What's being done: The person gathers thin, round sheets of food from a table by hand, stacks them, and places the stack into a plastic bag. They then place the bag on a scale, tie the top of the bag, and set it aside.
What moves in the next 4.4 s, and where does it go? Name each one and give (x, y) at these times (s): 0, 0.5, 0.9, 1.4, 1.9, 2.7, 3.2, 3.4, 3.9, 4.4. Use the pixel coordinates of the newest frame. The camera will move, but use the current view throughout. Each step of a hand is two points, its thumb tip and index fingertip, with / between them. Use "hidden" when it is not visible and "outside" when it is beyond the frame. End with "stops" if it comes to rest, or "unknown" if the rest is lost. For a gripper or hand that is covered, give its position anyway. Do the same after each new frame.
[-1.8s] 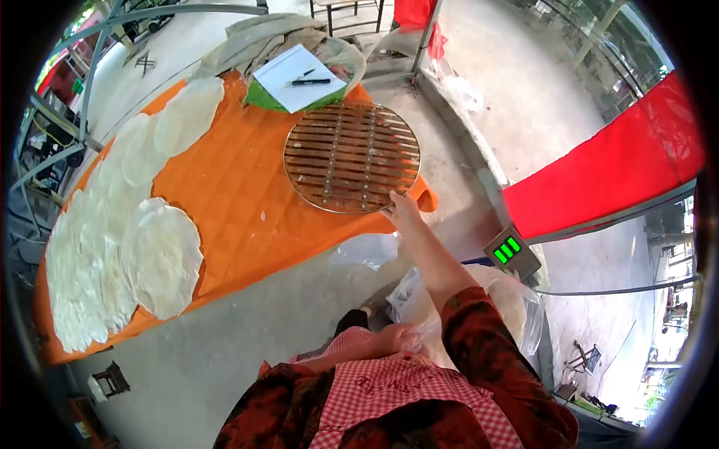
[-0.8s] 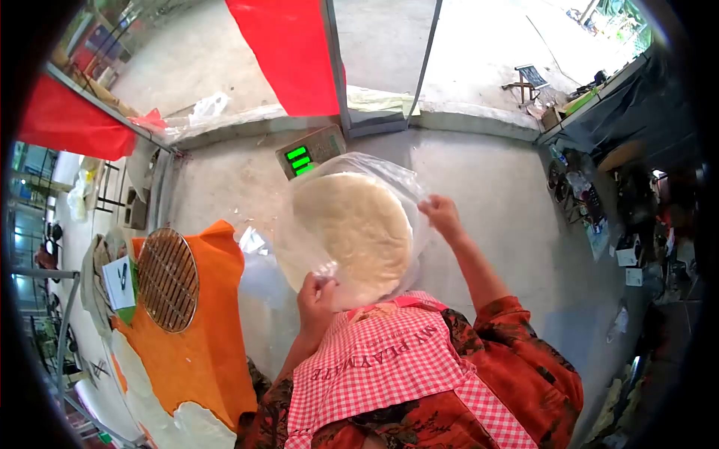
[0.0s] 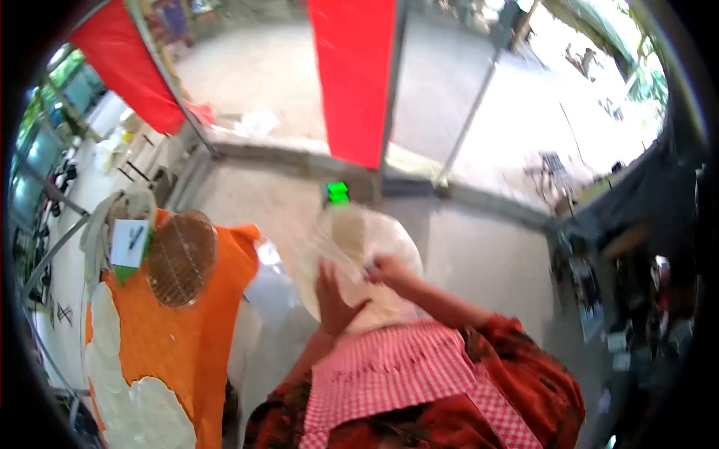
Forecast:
clear plastic bag of round food sheets: (359, 269) (341, 269) (346, 267) (359, 266) (375, 262) (360, 262) stops
left hand: (368, 295)/(338, 265) (359, 279)/(359, 273) (358, 273)/(361, 271) (365, 279)/(366, 271) (347, 266)/(354, 275) (352, 276)/(353, 271) (357, 280)/(357, 276) (350, 279)/(348, 278) (349, 298)/(345, 304) (351, 273)/(353, 268)
right hand: (364, 276)/(367, 274) (368, 287)/(364, 286) (363, 294)/(359, 296) (347, 273)/(344, 270) (350, 265)/(350, 262) (370, 269)/(363, 270) (354, 277)/(348, 280) (356, 268)/(349, 270) (367, 248)/(366, 247) (345, 266)/(352, 265)

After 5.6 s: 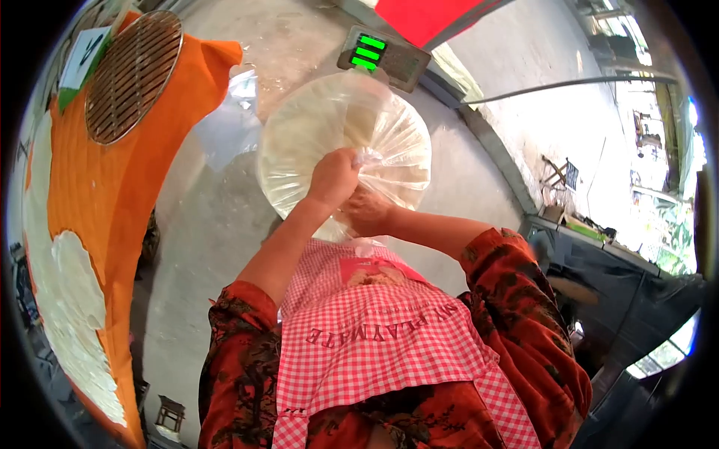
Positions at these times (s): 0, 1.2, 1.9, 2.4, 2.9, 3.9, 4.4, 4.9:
clear plastic bag of round food sheets: (345, 154) (350, 149) (362, 154) (373, 162) (373, 165) (373, 157) (358, 155) (367, 152)
left hand: (359, 163)/(356, 164) (363, 162)/(365, 159) (360, 163)/(366, 165) (368, 169)/(374, 172) (368, 169)/(372, 171) (347, 150)/(355, 156) (318, 165)/(317, 178) (339, 146)/(332, 148)
right hand: (347, 222)/(340, 214) (323, 212)/(312, 197) (327, 159)/(331, 139) (396, 161)/(405, 146) (380, 167)/(388, 151) (375, 155)/(368, 155) (370, 161)/(369, 160) (350, 161)/(350, 163)

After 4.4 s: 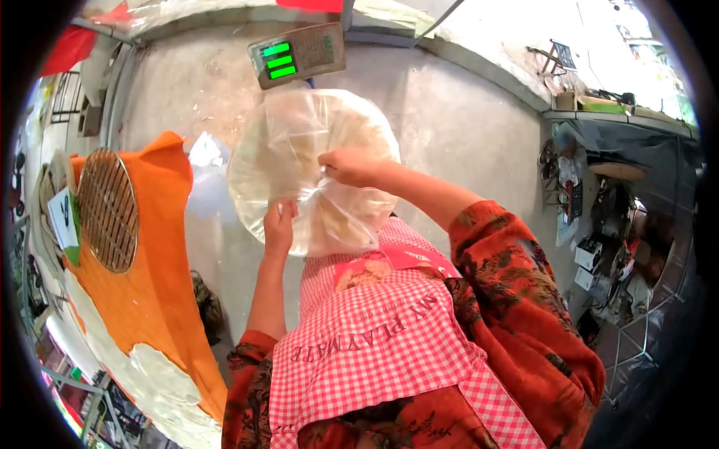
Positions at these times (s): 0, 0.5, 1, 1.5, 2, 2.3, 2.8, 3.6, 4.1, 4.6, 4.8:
left hand: (285, 200)/(292, 210) (277, 188)/(273, 193) (291, 213)/(291, 205) (337, 238)/(340, 223) (371, 242)/(377, 226) (361, 222)/(375, 212) (341, 175)/(370, 168) (362, 243)/(368, 227) (360, 242)/(365, 231) (353, 229)/(353, 206) (331, 180)/(319, 151)
right hand: (325, 172)/(326, 169) (301, 189)/(305, 187) (310, 206)/(309, 203) (297, 212)/(301, 207) (305, 217)/(307, 211) (300, 218)/(301, 212) (300, 220)/(304, 212) (303, 219)/(305, 213) (299, 215)/(303, 210) (303, 220)/(306, 213) (308, 224)/(309, 216)

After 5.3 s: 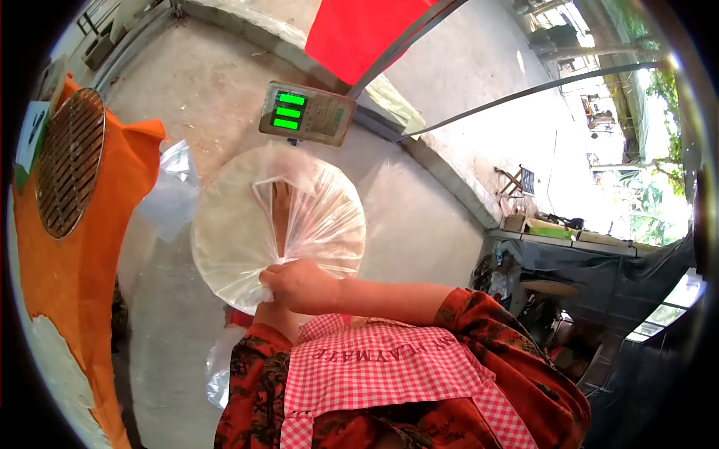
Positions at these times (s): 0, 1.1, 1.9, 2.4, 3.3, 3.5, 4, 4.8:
clear plastic bag of round food sheets: (279, 227) (276, 227) (264, 238) (254, 248) (265, 236) (265, 235) stops
left hand: (295, 236)/(288, 203) (300, 208)/(292, 177) (308, 280)/(304, 258) (284, 274)/(281, 266) (285, 265)/(287, 259) (284, 262)/(288, 254) (283, 264)/(285, 255) (282, 269)/(282, 270)
right hand: (277, 294)/(276, 285) (281, 291)/(278, 283) (282, 274)/(280, 271) (280, 271)/(278, 268) (284, 284)/(277, 271) (285, 281)/(281, 270) (289, 280)/(286, 277) (222, 269)/(204, 242)

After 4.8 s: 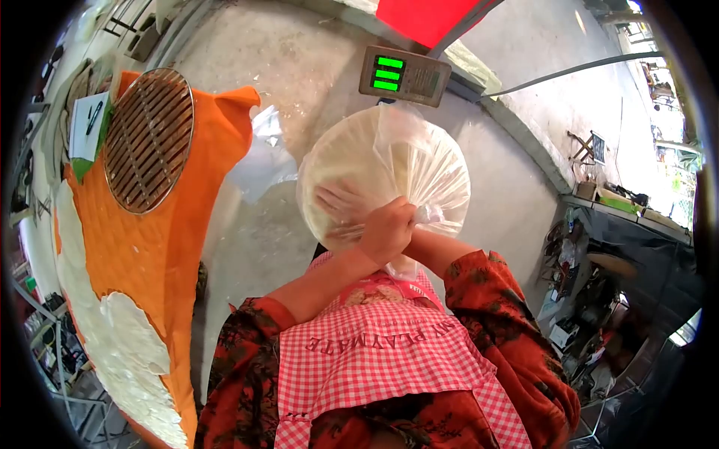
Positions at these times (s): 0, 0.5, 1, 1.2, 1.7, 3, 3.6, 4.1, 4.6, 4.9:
clear plastic bag of round food sheets: (383, 186) (393, 185) (399, 190) (398, 192) (394, 195) (405, 193) (401, 184) stops
left hand: (411, 218)/(410, 220) (412, 221)/(412, 220) (419, 219)/(419, 217) (415, 218)/(417, 215) (419, 221)/(416, 219) (399, 204)/(406, 212) (382, 215)/(382, 221) (371, 212)/(373, 222) (402, 213)/(403, 212) (396, 197)/(401, 209)
right hand: (337, 223)/(320, 198) (335, 223)/(320, 203) (350, 232)/(340, 216) (358, 236)/(349, 222) (385, 246)/(375, 239) (439, 180)/(422, 184) (419, 191)/(424, 200) (408, 202)/(411, 199) (399, 199)/(402, 206) (414, 187)/(412, 175)

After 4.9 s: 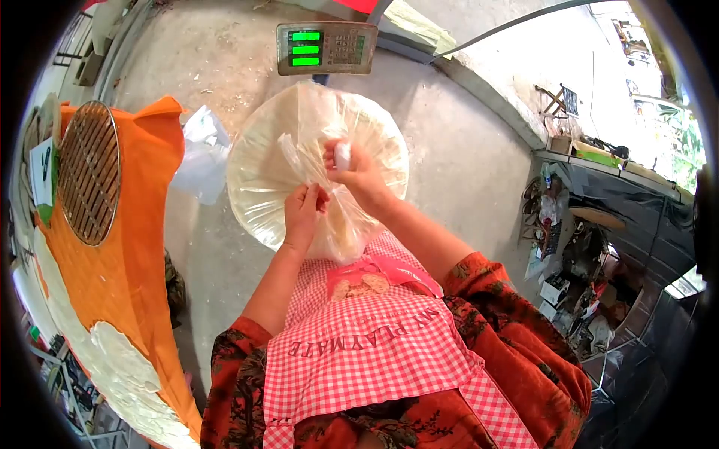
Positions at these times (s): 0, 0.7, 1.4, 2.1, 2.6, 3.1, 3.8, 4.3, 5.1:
left hand: (316, 184)/(324, 196) (313, 194)/(317, 207) (302, 192)/(314, 200) (322, 179)/(321, 188) (327, 174)/(332, 176) (322, 171)/(333, 171) (320, 191)/(318, 192) (320, 186)/(316, 187) (327, 251)/(332, 242)
right hand: (327, 172)/(325, 157) (351, 144)/(349, 169) (319, 140)/(321, 140) (336, 216)/(327, 208) (308, 223)/(298, 227) (301, 160)/(304, 156) (326, 188)/(326, 180) (331, 183)/(326, 183) (349, 219)/(357, 216)

